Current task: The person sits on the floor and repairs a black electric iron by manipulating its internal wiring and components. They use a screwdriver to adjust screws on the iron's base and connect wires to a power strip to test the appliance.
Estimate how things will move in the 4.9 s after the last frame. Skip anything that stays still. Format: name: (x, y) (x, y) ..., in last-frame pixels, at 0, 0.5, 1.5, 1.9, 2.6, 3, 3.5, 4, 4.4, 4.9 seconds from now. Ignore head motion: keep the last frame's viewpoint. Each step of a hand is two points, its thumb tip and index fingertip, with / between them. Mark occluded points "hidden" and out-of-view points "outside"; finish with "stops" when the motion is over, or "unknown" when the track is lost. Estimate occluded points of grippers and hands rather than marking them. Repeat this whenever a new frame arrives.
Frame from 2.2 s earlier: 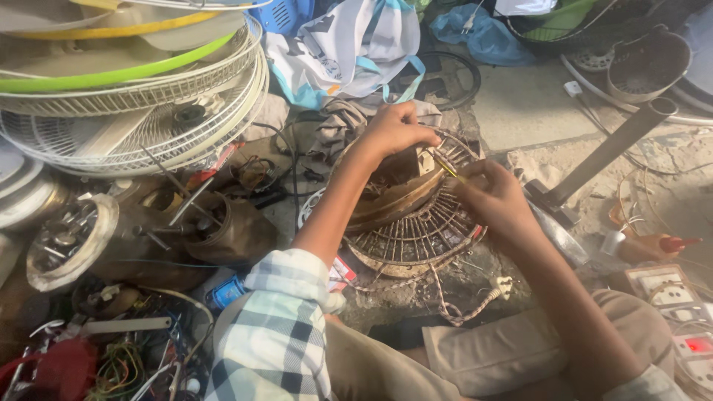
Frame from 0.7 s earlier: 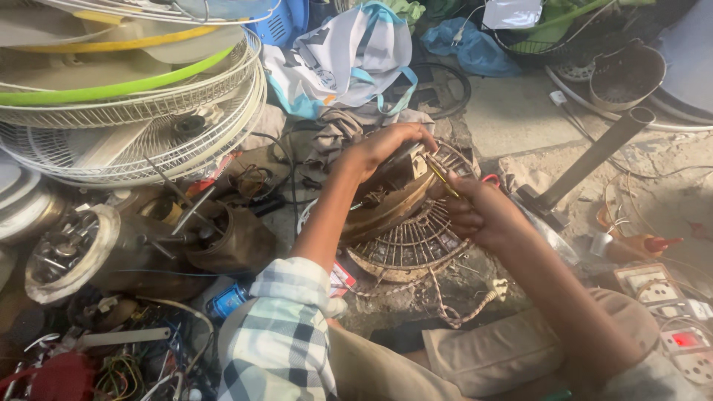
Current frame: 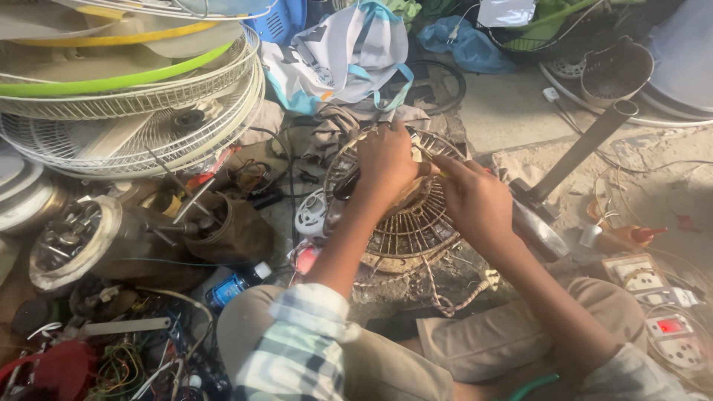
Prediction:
black electric iron: (384, 184) (381, 186) (372, 193) (368, 187) (365, 186) (364, 192) (379, 196) (379, 196) (370, 204) (363, 194)
yellow screwdriver: (437, 168) (438, 172) (425, 168) (421, 168) (422, 179) (414, 175) (440, 278) (430, 326) stops
left hand: (435, 171)/(397, 126) (431, 168)/(394, 128) (414, 174)/(390, 135) (417, 175)/(392, 140) (416, 170)/(389, 139) (403, 165)/(390, 141) (374, 175)/(371, 156) (459, 374)/(468, 361) outside/(460, 393) (315, 301)/(311, 292)
right hand: (447, 179)/(437, 157) (445, 182)/(436, 157) (436, 184)/(431, 168) (431, 176)/(426, 171) (429, 195)/(428, 181) (419, 184)/(411, 169) (452, 289)/(444, 269) (441, 281)/(444, 274) (417, 195)/(418, 145) (411, 183)/(405, 138)

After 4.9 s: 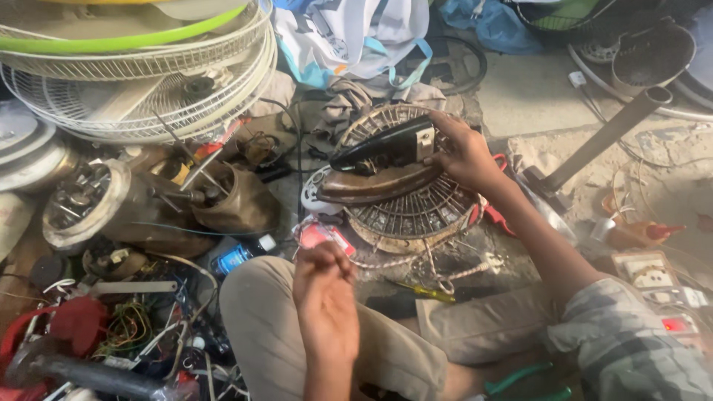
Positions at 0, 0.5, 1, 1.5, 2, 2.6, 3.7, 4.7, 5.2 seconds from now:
black electric iron: (384, 165) (411, 176) stops
braided power cord with plug: (440, 276) (455, 279) (561, 322) (611, 364) (596, 378) (648, 396) (560, 356) (569, 345) (569, 345)
coiled yellow wire: hidden outside outside outside (683, 327) (700, 289) outside outside outside
left hand: (332, 268)/(328, 259) (443, 287)/(435, 261) (509, 337)/(516, 324) (592, 300)/(588, 279) (635, 298)/(617, 271) outside outside/(653, 396) outside outside
right hand: (433, 157)/(431, 109) (481, 286)/(479, 267) (606, 279)/(593, 268) outside outside outside (689, 363)/(670, 335) (695, 366)/(674, 339) (693, 362)/(676, 330)

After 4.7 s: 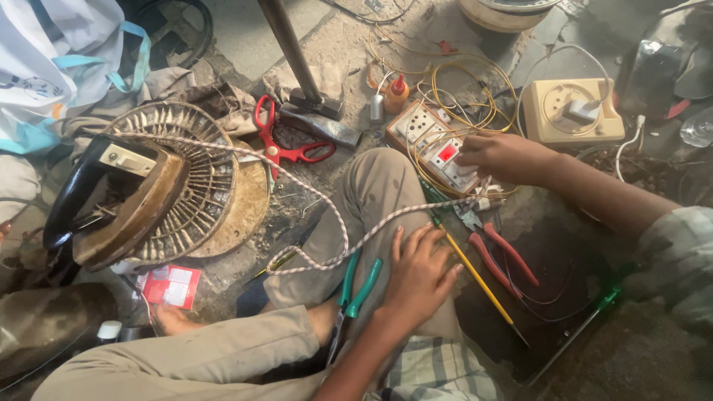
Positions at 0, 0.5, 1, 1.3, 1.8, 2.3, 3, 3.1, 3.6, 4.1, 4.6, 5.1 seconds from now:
black electric iron: (117, 200) (117, 200) (117, 200) (117, 200) (132, 185) (118, 190) (124, 179) (123, 179) (130, 180) (123, 180) stops
coiled yellow wire: (468, 100) (479, 86) (471, 85) stops
left hand: (458, 268)/(450, 252) (445, 275)/(440, 263) (101, 264)/(112, 268) (95, 280)/(103, 276) (81, 288)/(90, 279) (58, 299)/(71, 292) (56, 291)/(69, 281) (57, 290)/(70, 280) (64, 286)/(77, 278) (60, 287)/(73, 278) stops
right hand: (480, 174)/(457, 164) (486, 168)/(465, 152) (491, 130)/(477, 108) (266, 119)/(248, 101) (167, 131)/(119, 119) (158, 142)/(102, 126) (147, 125)/(107, 115) (149, 128)/(108, 116) (151, 126)/(122, 117) (149, 124)/(114, 113) (141, 118)/(121, 117) (143, 122)/(122, 116)

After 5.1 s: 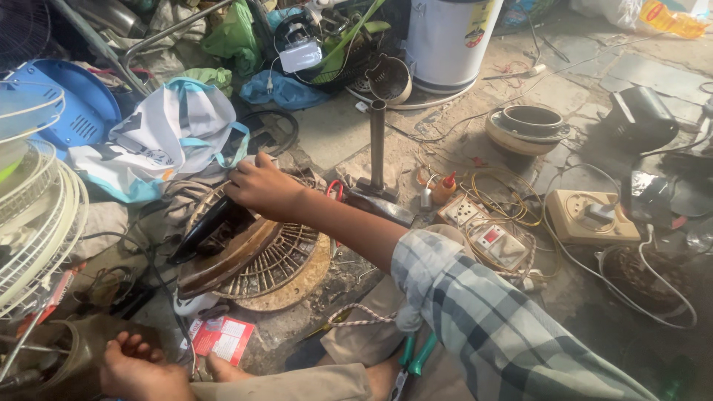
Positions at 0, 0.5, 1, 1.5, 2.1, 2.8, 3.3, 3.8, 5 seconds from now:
black electric iron: (223, 239) (227, 254) stops
braided power cord with plug: (363, 317) (363, 317) (363, 317) (363, 317) (417, 323) (437, 335) (306, 392) (270, 358) (293, 371)
coiled yellow wire: (501, 198) (501, 198) (501, 198) (496, 208) (490, 214) (513, 228) stops
left hand: (110, 345)/(125, 336) (110, 344)/(122, 340) (410, 315)/(402, 300) (515, 321)/(509, 275) (509, 316)/(508, 273) (499, 328)/(489, 294) (218, 397)/(197, 396) outside outside
right hand: (249, 197)/(235, 191) (341, 215)/(335, 180) (533, 262)/(535, 248) (497, 272)/(508, 250) (512, 240)/(527, 227) (464, 243)/(466, 233) (423, 277)/(420, 260) (384, 305)/(376, 283) (436, 272)/(432, 260)

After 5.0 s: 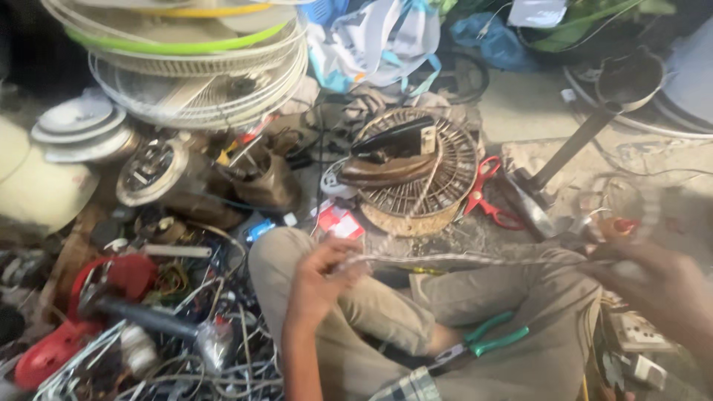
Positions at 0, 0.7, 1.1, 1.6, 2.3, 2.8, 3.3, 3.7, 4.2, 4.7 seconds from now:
braided power cord with plug: (435, 258) (367, 171) (363, 156) (433, 73) (434, 118) (493, 158) (404, 179) (394, 177) (366, 207) (380, 161)
left hand: (363, 272)/(358, 250) (312, 148)/(315, 139) (319, 128)/(319, 122) (393, 71)/(383, 72) (344, 128)/(341, 115) (394, 162)/(371, 141) (385, 167)/(373, 148) (356, 208)/(376, 192) (351, 166)/(356, 159) (362, 131)/(355, 122)
right hand: (586, 270)/(586, 259) (424, 206)/(443, 160) (383, 179)/(382, 173) (488, 103)/(490, 102) (430, 151)/(439, 148) (535, 203)/(534, 197) (381, 239)/(384, 215) (377, 231)/(369, 207) (443, 183)/(429, 154) (404, 203)/(396, 196)

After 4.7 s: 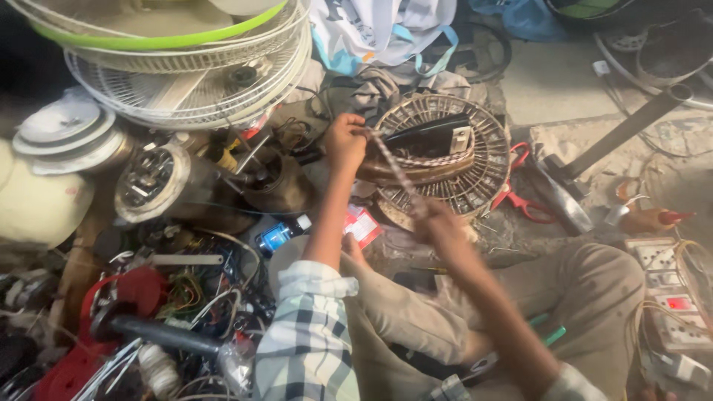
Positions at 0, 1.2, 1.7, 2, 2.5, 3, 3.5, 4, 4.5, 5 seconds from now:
black electric iron: (418, 150) (414, 160) (417, 156) (417, 156) (417, 156) (407, 157) (414, 160) (431, 157) (450, 167) (435, 157)
braided power cord with plug: (396, 169) (433, 171) (439, 184) (439, 194) (444, 181) (430, 176) (430, 180) (438, 203) (440, 197) (438, 168)
left hand: (370, 131)/(363, 122) (432, 132)/(433, 126) (398, 161)/(394, 167) (427, 206)/(420, 214) (398, 185)/(404, 174) (384, 155)/(385, 163) (385, 153)/(372, 141) (400, 148)/(394, 134) (425, 145)/(438, 123) (444, 157)/(405, 158)
right hand: (427, 216)/(416, 208) (499, 187)/(499, 183) (408, 228)/(431, 195) (402, 240)/(416, 208) (487, 210)/(481, 195) (412, 115)/(409, 110) (483, 166)/(480, 158) (411, 252)/(440, 219) (408, 238)/(434, 209) (392, 216)/(424, 192)

